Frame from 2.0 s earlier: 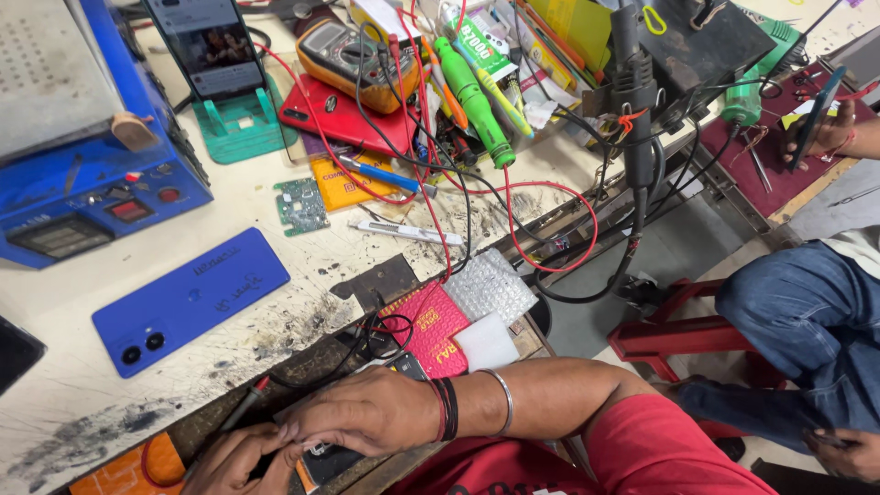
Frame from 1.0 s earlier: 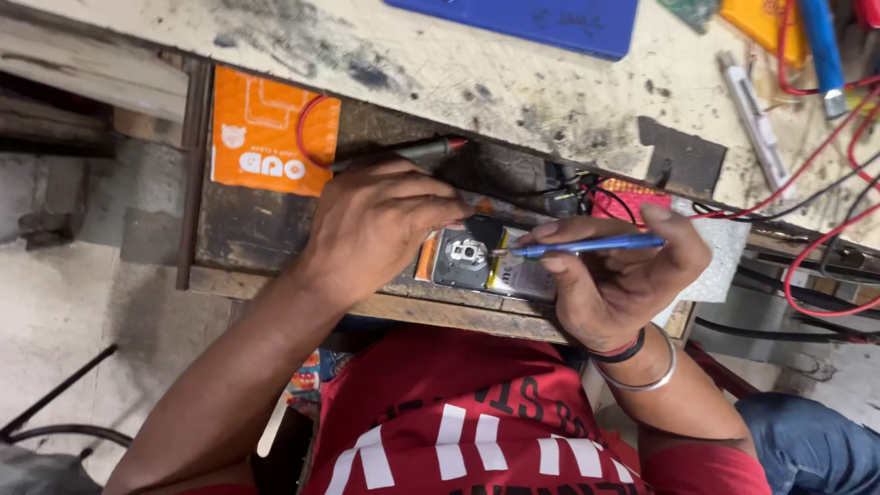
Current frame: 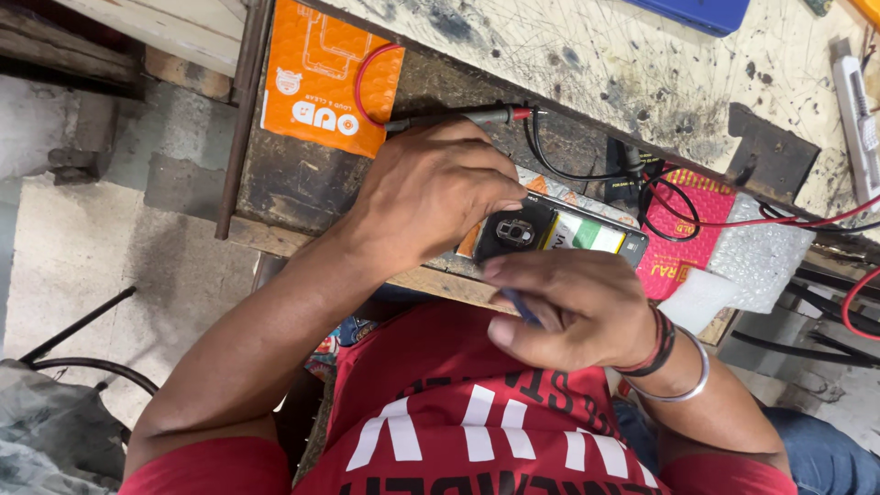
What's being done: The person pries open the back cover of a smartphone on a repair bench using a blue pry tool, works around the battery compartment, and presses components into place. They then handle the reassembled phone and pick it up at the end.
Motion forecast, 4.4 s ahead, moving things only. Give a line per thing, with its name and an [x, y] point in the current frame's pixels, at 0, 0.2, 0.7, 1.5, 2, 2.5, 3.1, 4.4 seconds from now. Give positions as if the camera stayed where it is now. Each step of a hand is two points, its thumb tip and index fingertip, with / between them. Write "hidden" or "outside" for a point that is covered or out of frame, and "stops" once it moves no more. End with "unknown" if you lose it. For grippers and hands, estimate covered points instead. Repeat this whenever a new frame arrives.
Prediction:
blue precision screwdriver / pry tool: [523, 305] [520, 293] [521, 278] [517, 267] [597, 220] [585, 221] [574, 230] [627, 232]
black smartphone under repair: [564, 238] [564, 236] [564, 238] [558, 239] [548, 247] [545, 247] [543, 250] [550, 248]
left hand: [494, 197]/[512, 193] [491, 195]/[514, 195] [495, 202]/[515, 191] [497, 202]/[504, 187] [504, 217]/[491, 192] [505, 223]/[485, 198] [507, 222]/[483, 200] [510, 199]/[516, 162]
right hand: [489, 325]/[494, 327] [513, 317]/[499, 310] [514, 307]/[507, 297] [505, 289]/[497, 276] [565, 222]/[649, 210] [554, 229]/[632, 221] [550, 235]/[618, 221] [591, 234]/[693, 204]

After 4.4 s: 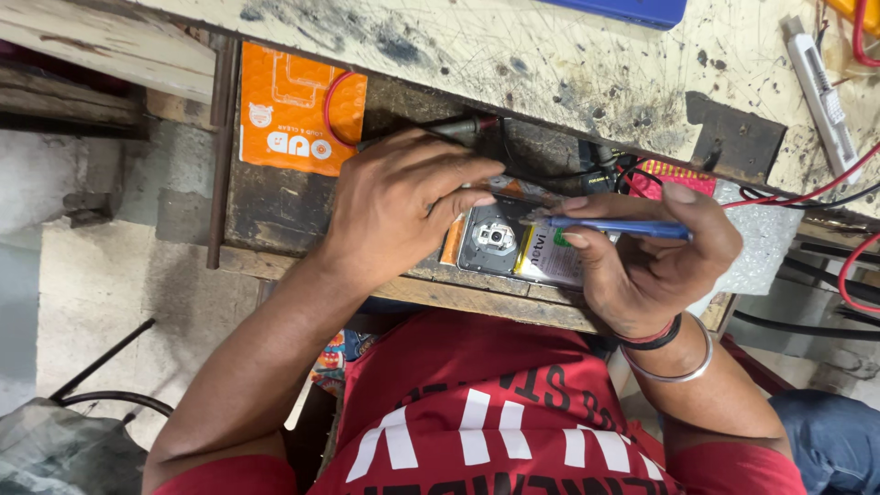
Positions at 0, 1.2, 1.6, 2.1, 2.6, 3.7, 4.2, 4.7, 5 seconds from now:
blue precision screwdriver / pry tool: [608, 226] hidden hidden hidden [748, 138] [714, 19] [717, 5] [726, 22] [730, 24]
black smartphone under repair: [536, 247] [541, 238] [536, 240] [535, 231] [542, 233] [554, 232] stops
left hand: [493, 203]/[494, 166] [458, 189]/[477, 172] [446, 190]/[461, 171] [441, 182]/[455, 167] [461, 185]/[474, 173] [433, 105]/[421, 72] outside outside outside
right hand: [574, 230]/[667, 192] [504, 248]/[476, 233] [485, 251]/[458, 227] [477, 236]/[461, 205] [693, 147]/[736, 182] [692, 83]/[697, 47] [674, 65]/[692, 23] [675, 66]/[698, 31] [692, 51]/[711, 20]

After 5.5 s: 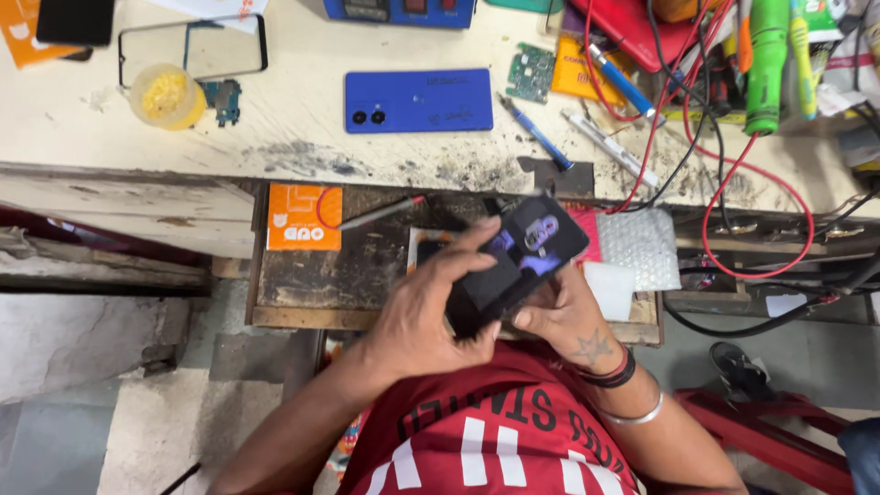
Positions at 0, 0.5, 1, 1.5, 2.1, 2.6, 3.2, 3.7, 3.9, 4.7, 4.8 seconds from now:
black smartphone under repair: [474, 268] [474, 268] [481, 276] [481, 282] [480, 285] [480, 286] [477, 291] [481, 289] [481, 287] [486, 273] [484, 279]
phone back cover with patterned outside and black inside: [512, 264] [565, 266] [483, 272] [493, 294] [519, 268] [478, 281] [474, 285] [478, 283] [478, 281] [483, 266] [481, 269]
left hand: [498, 319]/[485, 252] [464, 326]/[447, 229] [435, 332]/[426, 222] [433, 337]/[434, 235] [441, 341]/[435, 233] [441, 338]/[437, 235] [442, 345]/[456, 276] [444, 336]/[450, 288] [449, 335]/[457, 281] [438, 287]/[465, 263] [446, 290]/[453, 253]
right hand: [517, 319]/[514, 228] [540, 335]/[565, 237] [500, 324]/[474, 273] [503, 352]/[483, 299] [529, 324]/[521, 266] [496, 337]/[472, 291] [496, 339]/[466, 293] [502, 332]/[469, 286] [509, 329]/[479, 281] [526, 298]/[501, 272] [531, 303]/[509, 278]

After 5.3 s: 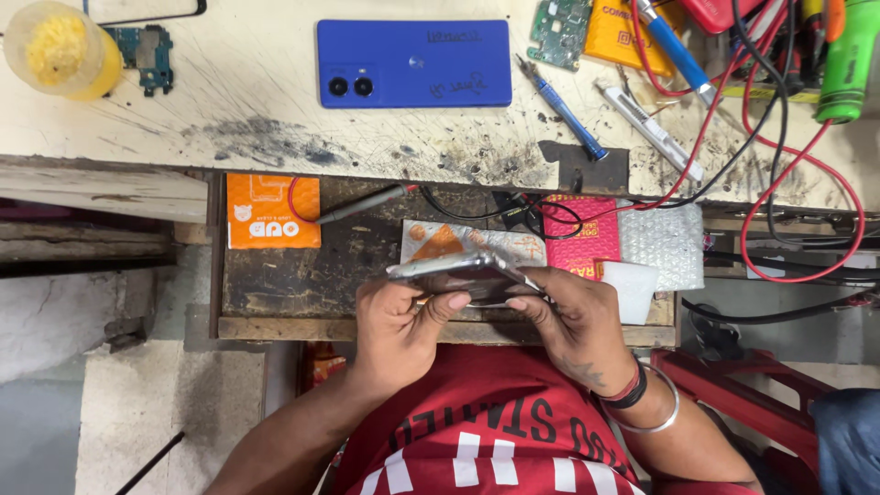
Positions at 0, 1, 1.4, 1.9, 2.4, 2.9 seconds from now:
black smartphone under repair: [467, 282] [454, 253] hidden hidden hidden [331, 290]
left hand: [464, 292]/[461, 281] [449, 284]/[453, 264] [53, 337]/outside [75, 302]/outside [179, 308]/[102, 272] [337, 314]/[325, 260]
right hand: [514, 298]/[518, 275] [498, 307]/[487, 290] [545, 309]/[534, 277] [551, 309]/[542, 288] [570, 302]/[566, 282] [753, 176]/[772, 160]

